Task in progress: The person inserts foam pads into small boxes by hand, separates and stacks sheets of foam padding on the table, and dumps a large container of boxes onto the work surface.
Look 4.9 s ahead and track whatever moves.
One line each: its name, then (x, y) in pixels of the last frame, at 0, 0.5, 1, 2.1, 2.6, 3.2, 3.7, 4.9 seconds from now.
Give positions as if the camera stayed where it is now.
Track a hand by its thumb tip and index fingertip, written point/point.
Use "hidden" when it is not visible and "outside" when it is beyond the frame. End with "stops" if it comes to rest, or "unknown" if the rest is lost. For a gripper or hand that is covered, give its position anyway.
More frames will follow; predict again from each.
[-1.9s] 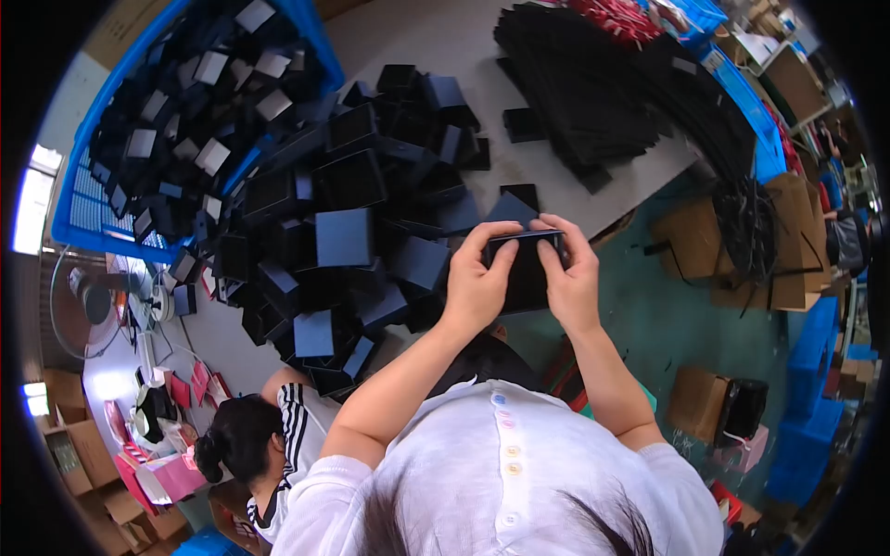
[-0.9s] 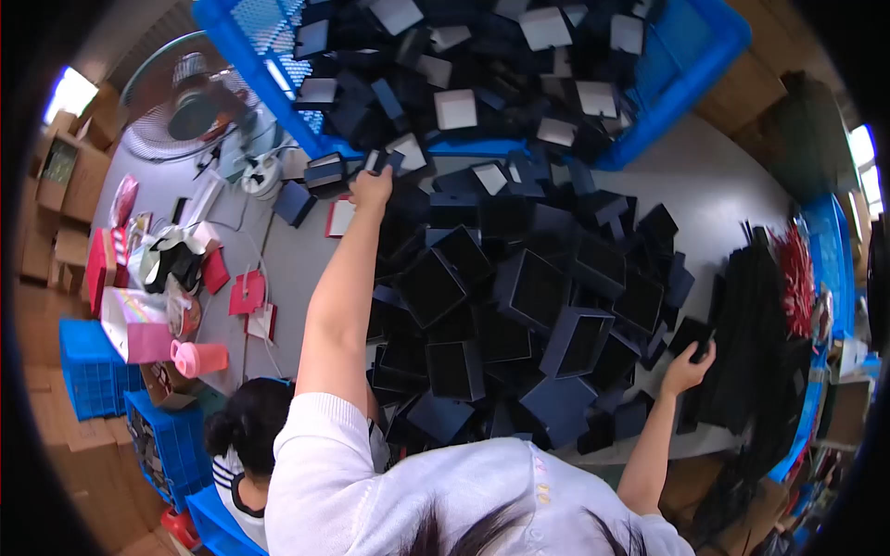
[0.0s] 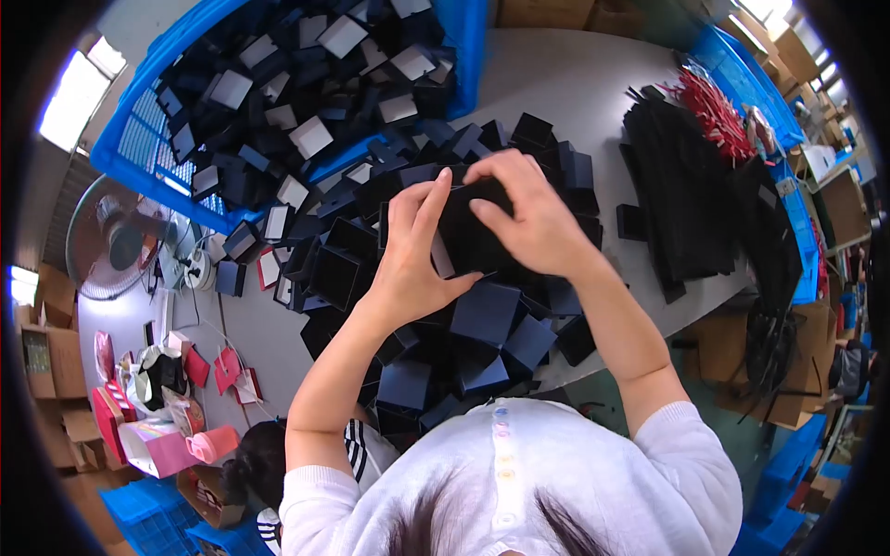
small navy box: (464, 234) (422, 244) (416, 280) (416, 280) hidden hidden hidden hidden
black foam pad: (476, 229) (425, 252) (416, 280) (416, 280) hidden hidden hidden hidden
small navy box: hidden hidden hidden (257, 218) (502, 219) hidden hidden hidden
black foam pad: (673, 289) (673, 289) (672, 287) (640, 258) (637, 231) (716, 413) (749, 455) (731, 515)
left hand: (471, 270)/(460, 175) (466, 210)/(444, 169) (372, 199)/(333, 157) (246, 231)/(241, 231) (478, 221)/(478, 154) (720, 398)/(725, 398) (754, 452)/(757, 446) (750, 503)/(751, 502)
right hand: (486, 207)/(479, 179) (510, 201)/(504, 181) (661, 290)/(683, 296) (661, 255)/(669, 248) (669, 242)/(699, 194) (733, 411)/(753, 390) (747, 528)/(777, 519) (737, 536)/(746, 548)

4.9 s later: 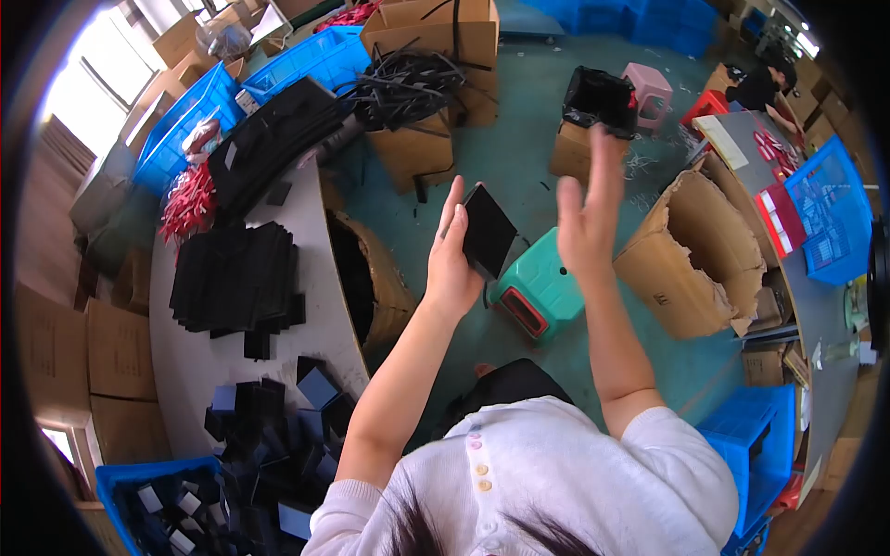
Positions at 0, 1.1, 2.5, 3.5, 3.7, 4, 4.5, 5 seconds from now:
small navy box: hidden hidden (244, 541) (246, 541) (248, 543) (246, 547) (247, 542) (263, 541)
black foam pad: (488, 229) (271, 379) (244, 544) (246, 541) (248, 543) (246, 547) (248, 542) (263, 541)
black foam pad: (309, 374) (309, 374) (307, 373) (181, 398) (183, 394) (212, 436) (239, 542) (236, 535)
left hand: (458, 199)/(476, 176) (206, 541)/(197, 530) (230, 543)/(222, 541) (249, 544)/(220, 535) (257, 545)/(221, 537) (244, 540)/(214, 543) outside (238, 554)/outside
right hand: (540, 184)/(572, 143) (248, 413)/(237, 394) (311, 368)/(307, 337) (190, 365)/(185, 366) (190, 365)/(182, 334) (211, 410)/(210, 403) (223, 534)/(222, 528) (223, 527)/(226, 526)

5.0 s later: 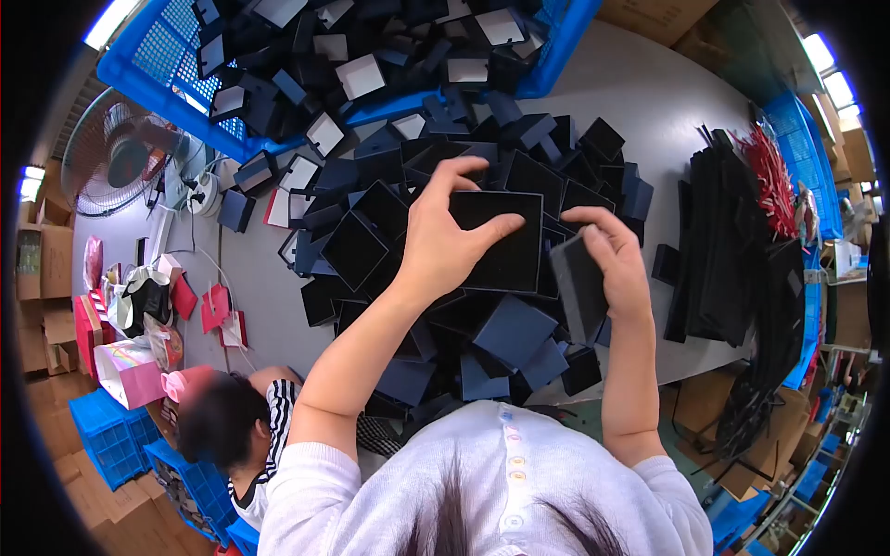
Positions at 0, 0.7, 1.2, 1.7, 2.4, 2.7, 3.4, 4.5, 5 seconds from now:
small navy box: (494, 242) (611, 316) (678, 357) (667, 365) (512, 253) (512, 253) (512, 253) (512, 253) hidden
black foam pad: (494, 242) (611, 324) (676, 362) (663, 371) (512, 253) (512, 253) (512, 253) (512, 253) hidden
black foam pad: (578, 285) (693, 418) (708, 480) (683, 505) (587, 320) (577, 283) (521, 284) (488, 241) (488, 241)
small navy box: hidden hidden hidden hidden hidden (309, 176) (520, 275) (492, 238) (492, 238)
left hand: (496, 201)/(479, 162) (656, 361)/(670, 238) (734, 391)/(759, 353) (732, 390)/(752, 361) (291, 139)/(287, 135) (300, 186)/(291, 191) (496, 263)/(507, 202) (345, 257)/(332, 229) (262, 230)/(253, 231)
right hand: (585, 230)/(570, 218) (695, 379)/(679, 331) (706, 460)/(728, 433) (669, 481)/(693, 443) (619, 295)/(616, 270) (616, 265)/(613, 249) (562, 260)/(565, 215) (661, 321)/(685, 336) (666, 324)/(685, 338)

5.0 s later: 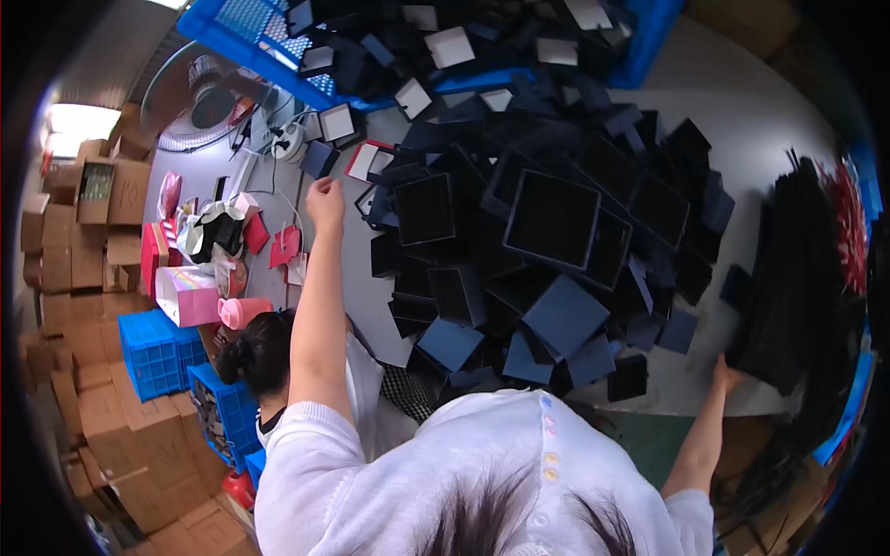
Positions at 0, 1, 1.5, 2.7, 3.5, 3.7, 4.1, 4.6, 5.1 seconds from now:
small navy box: hidden (500, 241) (611, 303) (527, 215) stops
black foam pad: (722, 348) (683, 341) (610, 305) (527, 215) stops
small navy box: hidden hidden hidden hidden hidden hidden (318, 207) (321, 120) (636, 261)
left hand: (341, 179)/(332, 179) (493, 267)/(501, 168) (590, 323)/(605, 255) (399, 216)/(390, 170) (379, 218)/(368, 216) (367, 217)/(359, 212) (315, 211)/(316, 213) (323, 128)/(325, 121) (762, 291)/(748, 253)
right hand: (723, 352)/(737, 373) (666, 421)/(755, 382) (614, 385)/(664, 301) (562, 308)/(572, 276) (723, 324)/(733, 319) (733, 333)/(734, 361) (750, 317)/(742, 325) (805, 346)/(819, 352) (805, 382)/(830, 370)

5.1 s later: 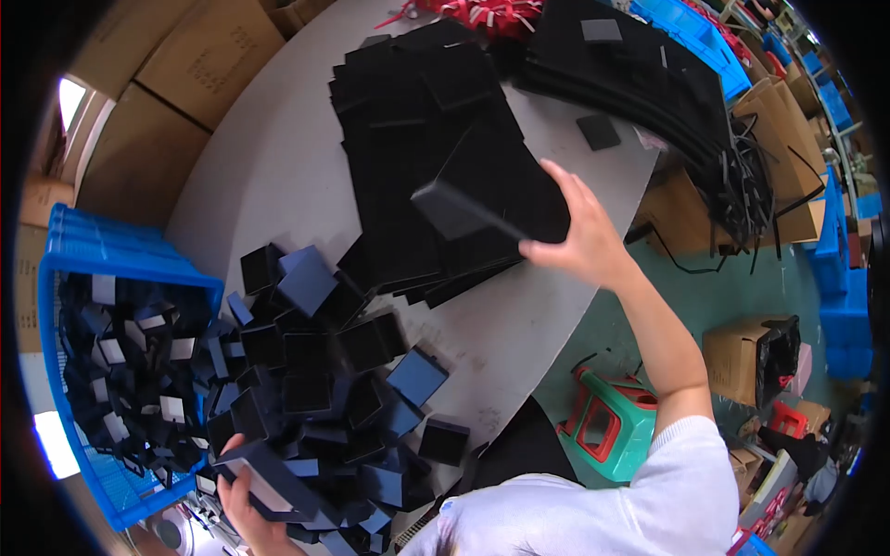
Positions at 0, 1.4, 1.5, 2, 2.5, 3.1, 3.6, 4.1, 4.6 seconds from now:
small navy box: (264, 482) (369, 385) (405, 381) (403, 372) (347, 430) (232, 502) (248, 519) stops
black foam pad: (466, 206) (407, 388) (402, 406) (384, 419) (322, 480) (228, 523) hidden hidden hidden
black foam pad: (531, 202) (504, 340) (505, 346) (488, 351) (396, 399) (398, 480) (334, 500) (292, 509) (263, 514)
small navy box: (264, 528) (264, 528) (264, 528) (264, 528) (264, 528) (264, 528) (267, 531) (268, 509) (257, 542)
left hand: (245, 465)/(236, 435) (339, 386)/(319, 345) (352, 388)/(348, 345) (375, 400)/(351, 382) (286, 468)/(277, 447) (241, 518)/(190, 507) (264, 530)/(266, 533) (271, 525)/(277, 527) outside/(218, 550)
right hand: (537, 247)/(555, 159) (485, 356)/(490, 315) (477, 372)/(480, 332) (445, 394)/(446, 357) (358, 448)/(335, 409) outside/(334, 533) (427, 539)/(422, 526) (397, 554)/(408, 544) outside/(217, 551)

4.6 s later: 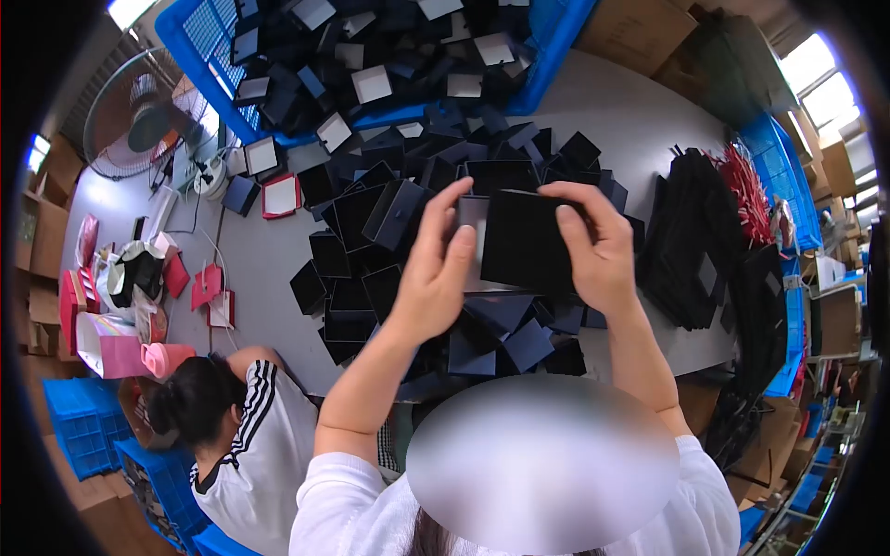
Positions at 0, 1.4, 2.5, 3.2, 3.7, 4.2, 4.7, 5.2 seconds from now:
black foam pad: (531, 240) (498, 197) (498, 197) hidden hidden hidden hidden hidden
small navy box: (484, 245) (498, 200) (498, 200) hidden hidden hidden hidden hidden
small navy box: hidden hidden (280, 195) (544, 244) (428, 232) (391, 289) (386, 264) hidden
black foam pad: hidden hidden hidden (548, 249) (426, 230) (381, 287) (376, 265) hidden
black foam pad: hidden hidden hidden hidden hidden hidden (640, 245) (678, 214)
left hand: (475, 231)/(472, 183) (274, 214)/(263, 228) (267, 197)/(259, 189) (567, 227)/(569, 183) (449, 262)/(425, 178) (453, 284)/(406, 221) (324, 167)/(304, 151) (304, 184)/(278, 167)
right hand: (564, 209)/(550, 190) (741, 267)/(758, 255) (691, 217)/(700, 200) (612, 195)/(604, 160) (623, 329)/(627, 319) (610, 278)/(627, 260) (655, 253)/(664, 246) (703, 231)/(706, 211)

